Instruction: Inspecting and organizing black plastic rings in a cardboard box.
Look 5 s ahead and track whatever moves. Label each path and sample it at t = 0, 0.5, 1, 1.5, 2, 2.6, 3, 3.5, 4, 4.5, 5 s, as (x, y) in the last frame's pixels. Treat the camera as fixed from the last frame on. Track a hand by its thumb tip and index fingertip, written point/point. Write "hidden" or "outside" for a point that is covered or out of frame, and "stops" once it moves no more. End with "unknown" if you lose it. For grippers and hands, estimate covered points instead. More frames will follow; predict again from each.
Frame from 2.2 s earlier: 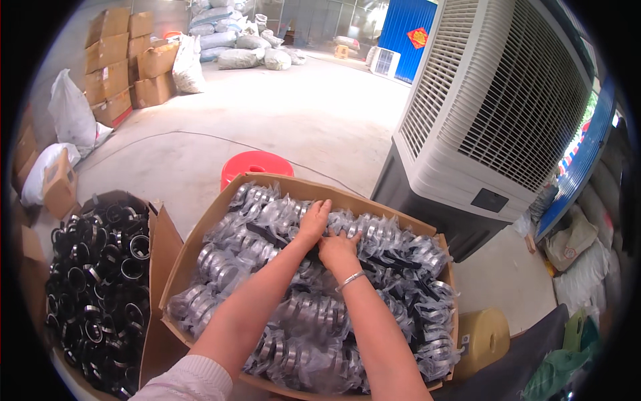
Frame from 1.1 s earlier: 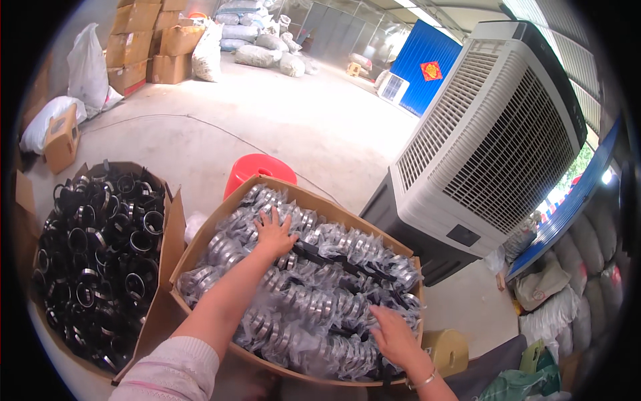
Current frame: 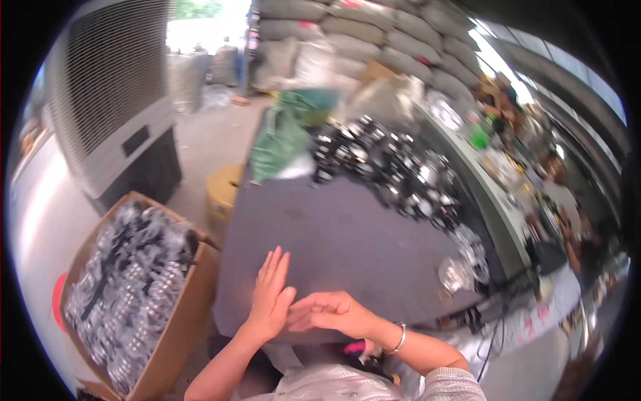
left hand: (291, 290)/(278, 255) (312, 298)/(305, 268) (306, 292)/(298, 263) (289, 285)/(287, 259) (273, 248)/(269, 229) (267, 243)/(260, 226) (376, 334)/(389, 297) (377, 336)/(390, 296) (377, 337)/(387, 297) (378, 335)/(390, 295) (378, 329)/(387, 291)
right hand: (323, 304)/(300, 303) (360, 350)/(358, 358) (342, 346)/(340, 356) (353, 334)/(345, 350) (390, 342)/(403, 344) (378, 341)/(376, 340) (361, 320)/(362, 312) (322, 281)/(324, 273) (315, 277)/(317, 270) (324, 286)/(323, 280) (366, 323)/(362, 318)

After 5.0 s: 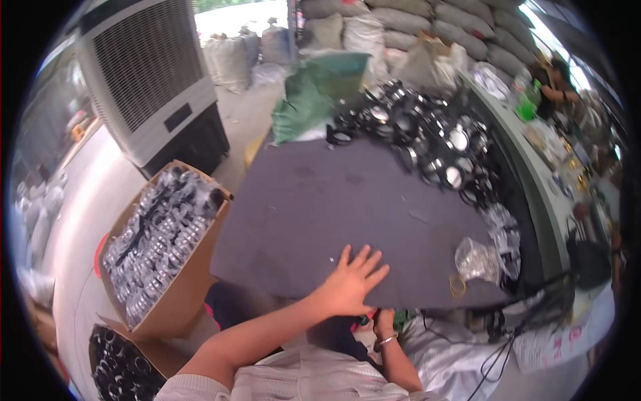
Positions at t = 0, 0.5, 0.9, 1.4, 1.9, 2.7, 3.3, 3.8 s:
teal and red tote bag: hidden (389, 346) (400, 329) (369, 279) (371, 268) (364, 252) (362, 253) (364, 265)
left hand: (371, 308)/(387, 267) (371, 310)/(389, 269) (339, 254)/(341, 236) (347, 269)/(339, 243) (350, 243)/(348, 232) (328, 199)/(329, 187) (316, 193)/(322, 181) (347, 278)/(359, 259)
right hand: (380, 304)/(378, 298) (420, 356)/(411, 348) (459, 287)/(445, 280) (407, 242)/(422, 218) (344, 289)/(364, 276) (342, 305)/(352, 282) (350, 304)/(362, 289) (411, 259)/(407, 261)

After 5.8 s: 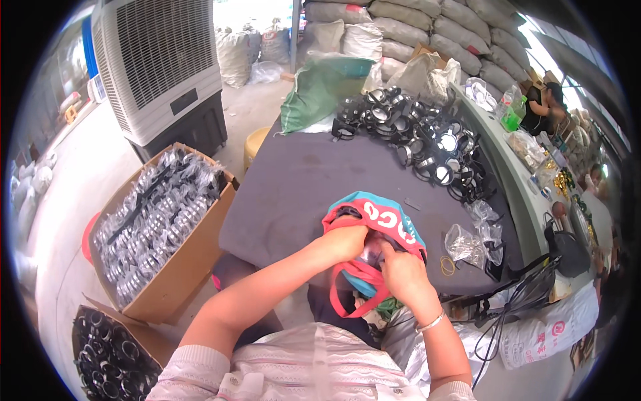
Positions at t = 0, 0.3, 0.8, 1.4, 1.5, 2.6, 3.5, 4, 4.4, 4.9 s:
teal and red tote bag: (375, 239) (372, 239) (373, 239) (383, 242) (383, 242) (375, 242) (355, 243) (369, 239) stops
left hand: (357, 241)/(365, 233) (357, 244)/(369, 233) (352, 252)/(368, 230) (366, 255)/(377, 234) (366, 255)/(377, 235) (358, 257)/(365, 247) (352, 252)/(358, 242) (360, 253)/(358, 241) (371, 248)/(370, 237) (363, 245)/(366, 244)
right hand: (383, 267)/(386, 250) (378, 263)/(380, 242) (378, 255)/(382, 250) (400, 255)/(398, 251) (400, 255)/(399, 252) (390, 262)/(391, 258) (357, 253)/(366, 258) (383, 246)/(383, 244) (392, 239)/(389, 233) (388, 250)/(384, 248)

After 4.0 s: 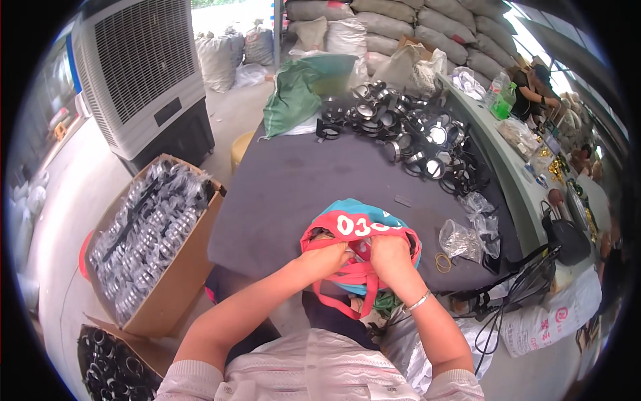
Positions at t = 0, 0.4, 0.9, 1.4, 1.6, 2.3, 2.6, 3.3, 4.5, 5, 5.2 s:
white wet wipe: hidden hidden hidden hidden hidden (309, 270) (291, 282) (275, 307) (218, 292) stops
left hand: (351, 257)/(348, 244) (361, 251)/(360, 239) (354, 248)/(357, 246) (361, 248)/(364, 244) (361, 247)/(363, 246) (301, 216)/(303, 216) (277, 237)/(280, 237) (244, 294)/(245, 291) (202, 284)/(233, 270) (259, 301)/(226, 273) (220, 280)/(229, 270)
right hand: (374, 249)/(374, 247) (382, 241)/(380, 235) (379, 252)/(375, 250) (379, 250)/(375, 245) (380, 248)/(377, 239) (356, 271)/(358, 259) (338, 292)/(343, 281) (282, 292)/(282, 295) (232, 350)/(211, 331) (226, 343)/(207, 280) (225, 340)/(207, 276)

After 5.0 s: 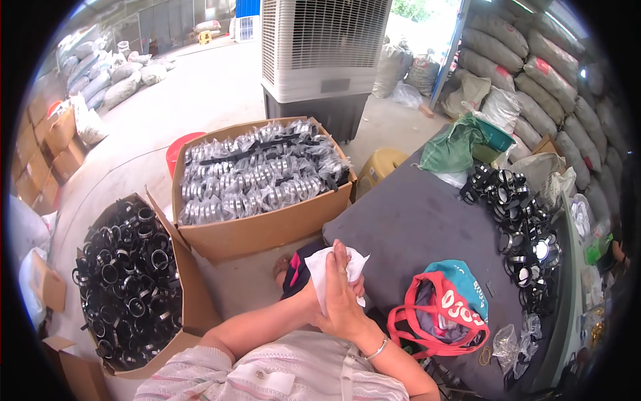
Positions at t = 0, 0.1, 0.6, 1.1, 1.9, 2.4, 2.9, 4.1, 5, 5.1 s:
white wet wipe: (333, 267) (329, 264) (326, 259) (338, 255) hidden hidden hidden hidden (384, 310) (396, 312)
left hand: (350, 296)/(337, 256) (330, 259)/(345, 256) (330, 237)/(341, 249) (337, 231)/(347, 242) (370, 232)/(378, 231) (370, 227)/(386, 244) (361, 233)/(383, 250) (404, 277)/(410, 282) (378, 271)/(414, 296) (398, 286)/(422, 307)
right hand: (301, 312)/(333, 254) (304, 310)/(331, 249) (301, 310)/(333, 254) (374, 277)/(356, 254) (358, 266)/(368, 262) (340, 284)/(351, 269) (356, 293)/(368, 261) (406, 282)/(398, 275) (383, 306)/(396, 280) (397, 293)/(407, 276)

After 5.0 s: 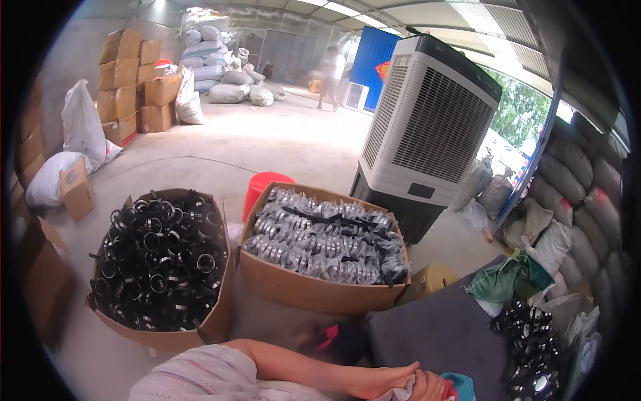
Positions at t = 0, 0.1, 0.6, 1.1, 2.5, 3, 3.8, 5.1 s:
white wet wipe: (403, 389) (408, 395) (430, 381) (435, 379) (433, 370) (398, 365) (391, 340) (403, 339)
left hand: (413, 358)/(433, 383) (422, 374)/(430, 397) (411, 328)/(435, 352) (423, 392)/(430, 388) (398, 371)/(402, 372) (414, 333)/(430, 334) (399, 334)/(397, 349) (411, 318)/(415, 336)
right hand: (403, 386)/(420, 370) (416, 381)/(428, 370) (432, 370)/(453, 347) (452, 366)/(438, 366) (445, 360)/(437, 351) (371, 354)/(423, 328) (402, 352)/(394, 350) (360, 370)/(396, 337)

